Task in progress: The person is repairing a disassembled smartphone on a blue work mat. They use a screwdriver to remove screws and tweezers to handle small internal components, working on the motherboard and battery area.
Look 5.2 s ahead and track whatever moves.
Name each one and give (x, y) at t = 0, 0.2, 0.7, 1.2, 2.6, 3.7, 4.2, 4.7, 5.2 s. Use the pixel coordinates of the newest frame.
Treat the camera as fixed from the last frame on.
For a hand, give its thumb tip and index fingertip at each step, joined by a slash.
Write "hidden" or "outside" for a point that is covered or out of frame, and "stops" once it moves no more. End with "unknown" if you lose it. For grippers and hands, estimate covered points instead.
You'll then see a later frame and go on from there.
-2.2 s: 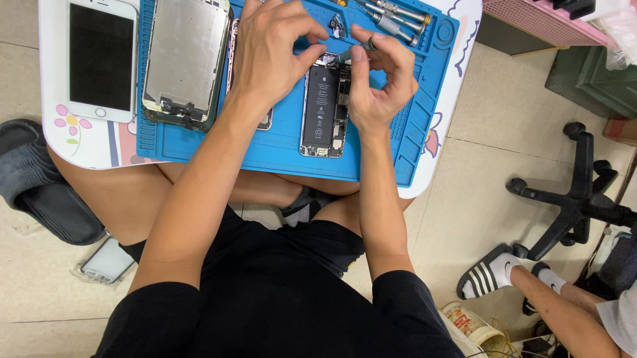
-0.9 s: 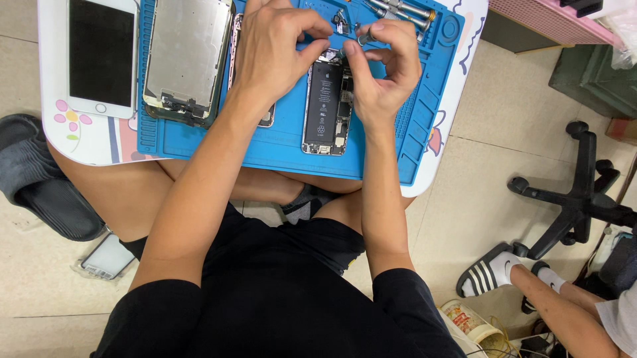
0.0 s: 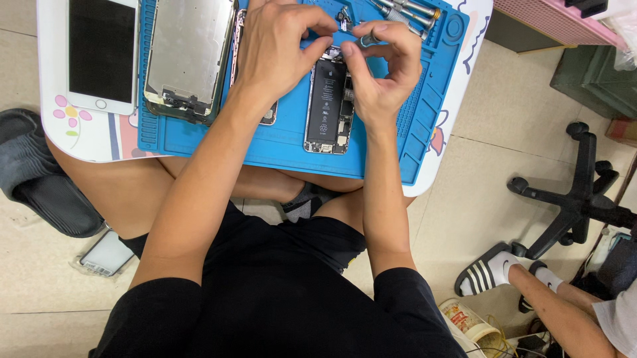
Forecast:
teal precision screwdriver: (362, 43) (364, 35) (380, 31) (397, 34) (409, 35) (404, 34) (389, 32) (368, 37) (365, 38)
left hand: (329, 39)/(334, 32) (331, 38)/(334, 31) (332, 36)/(334, 31) (335, 50)/(333, 50) outside/(319, 0) outside (332, 92)/(321, 24) (331, 93)/(318, 44) (331, 96)/(318, 45)
right hand: (348, 43)/(377, 34) (362, 36)/(378, 20) (387, 36)/(412, 16) (405, 35)/(430, 15) (419, 33)/(447, 14) (415, 30)/(446, 15) (397, 32)/(432, 6) (370, 42)/(393, 19) (365, 43)/(389, 20)

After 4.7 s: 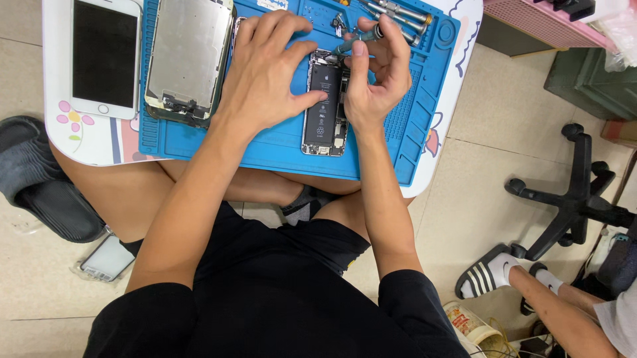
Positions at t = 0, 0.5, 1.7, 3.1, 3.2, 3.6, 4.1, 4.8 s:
teal precision screwdriver: (359, 41) (356, 41) (349, 46) (349, 41) (351, 42) (343, 46) (348, 40) (357, 33)
right hand: (361, 46)/(382, 22) (357, 46)/(379, 24) (340, 52)/(359, 34) (341, 51)/(361, 25) (335, 45)/(360, 30) (326, 49)/(352, 30) (335, 45)/(357, 26) (344, 43)/(378, 13)

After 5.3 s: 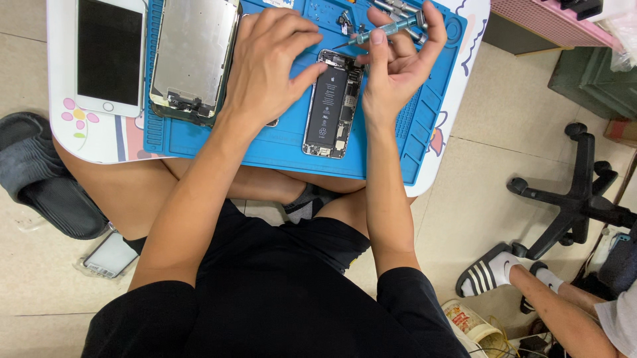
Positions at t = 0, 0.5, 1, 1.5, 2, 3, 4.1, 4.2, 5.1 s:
teal precision screwdriver: (381, 32) (372, 34) (413, 23) (410, 25) (383, 32) (359, 35) stops
left hand: (328, 68)/(319, 38) (326, 59)/(319, 57) (319, 32)/(314, 32) (322, 14)/(316, 4) (333, 81)/(322, 42) (331, 77)/(320, 48) (330, 75)/(319, 49) (329, 77)/(319, 48) (332, 77)/(315, 55)
right hand: (379, 34)/(422, 11) (365, 37)/(408, 10) (420, 22)/(460, 11) (414, 23)/(452, 10) (375, 36)/(419, 13) (349, 41)/(380, 18) (346, 46)/(370, 19) (346, 44)/(371, 17) (348, 39)/(375, 18)

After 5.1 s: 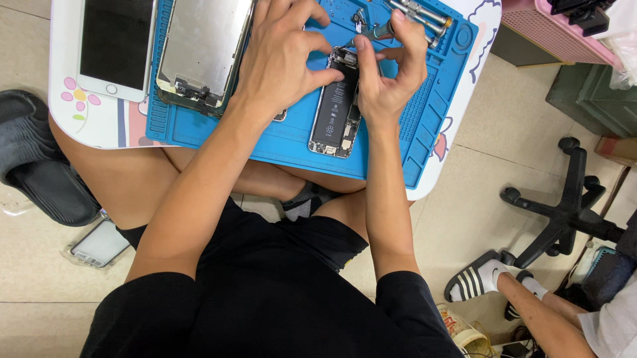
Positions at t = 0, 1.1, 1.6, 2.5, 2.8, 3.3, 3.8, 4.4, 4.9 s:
teal precision screwdriver: (372, 35) (360, 31) (368, 27) (381, 26) (375, 30) (372, 28) (371, 28) (368, 21) (371, 22)
left hand: (342, 76)/(327, 52) (342, 79)/(328, 56) (341, 80)/(326, 58) (330, 136)/(327, 56) (330, 152)/(329, 64) stops
right hand: (363, 38)/(394, 20) (366, 27)/(380, 4) (356, 32)/(376, 13) (362, 30)/(386, 12) (385, 28)/(390, 4) (360, 33)/(373, 12) (354, 27)/(375, 12) (359, 28)/outside (363, 28)/outside

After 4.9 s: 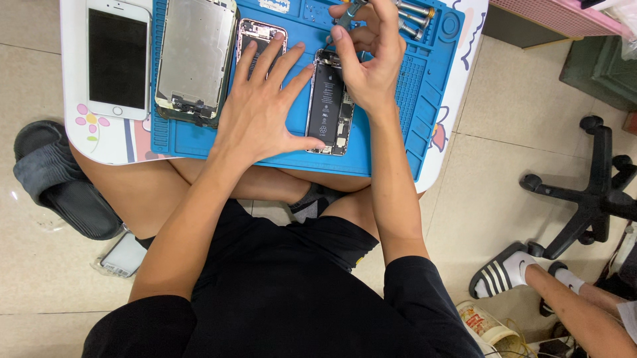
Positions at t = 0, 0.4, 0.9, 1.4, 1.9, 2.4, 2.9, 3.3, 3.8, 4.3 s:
teal precision screwdriver: (344, 20) (340, 25) (340, 26) (345, 26) (346, 22) (347, 21) (373, 7) (374, 3) (378, 1) (385, 3)
left hand: (324, 147)/(312, 67) (324, 147)/(311, 67) (323, 146)/(311, 67) (323, 147)/(310, 68) (324, 147)/(311, 67) (324, 147)/(312, 67) (325, 132)/(311, 66) (319, 100)/(306, 57) (323, 27)/(318, 2) (322, 29)/(317, 11)
right hand: (339, 27)/outside (336, 29)/(354, 1) (333, 35)/(348, 6) (333, 29)/(355, 9) (335, 30)/(356, 5) (347, 25)/outside (378, 11)/outside (372, 7)/outside (377, 5)/outside (390, 4)/outside

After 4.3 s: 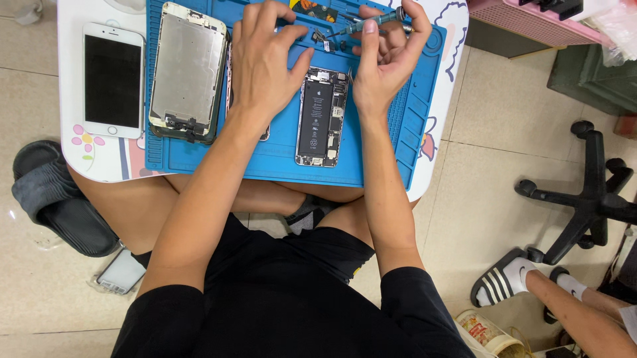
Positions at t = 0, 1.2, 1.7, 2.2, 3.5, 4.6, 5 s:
teal precision screwdriver: (368, 24) (371, 25) (374, 24) (376, 24) (396, 98) (399, 111) (400, 116)
curved metal tweezers: hidden (350, 86) (350, 86) (350, 86) (350, 86) (381, 68) (359, 69)
left hand: (311, 48)/(304, 32) (321, 57)/(317, 34) (318, 51)/(313, 34) (317, 105)/(303, 54) (316, 124)/(314, 58) (315, 111)/(311, 68) (314, 111)/(311, 77)
right hand: (373, 25)/(400, 8) (374, 25)/(402, 6) (379, 24)/(406, 4) (381, 26)/(407, 9) (387, 87)/(391, 84) (376, 62)/(363, 53) (354, 64)/(347, 65)

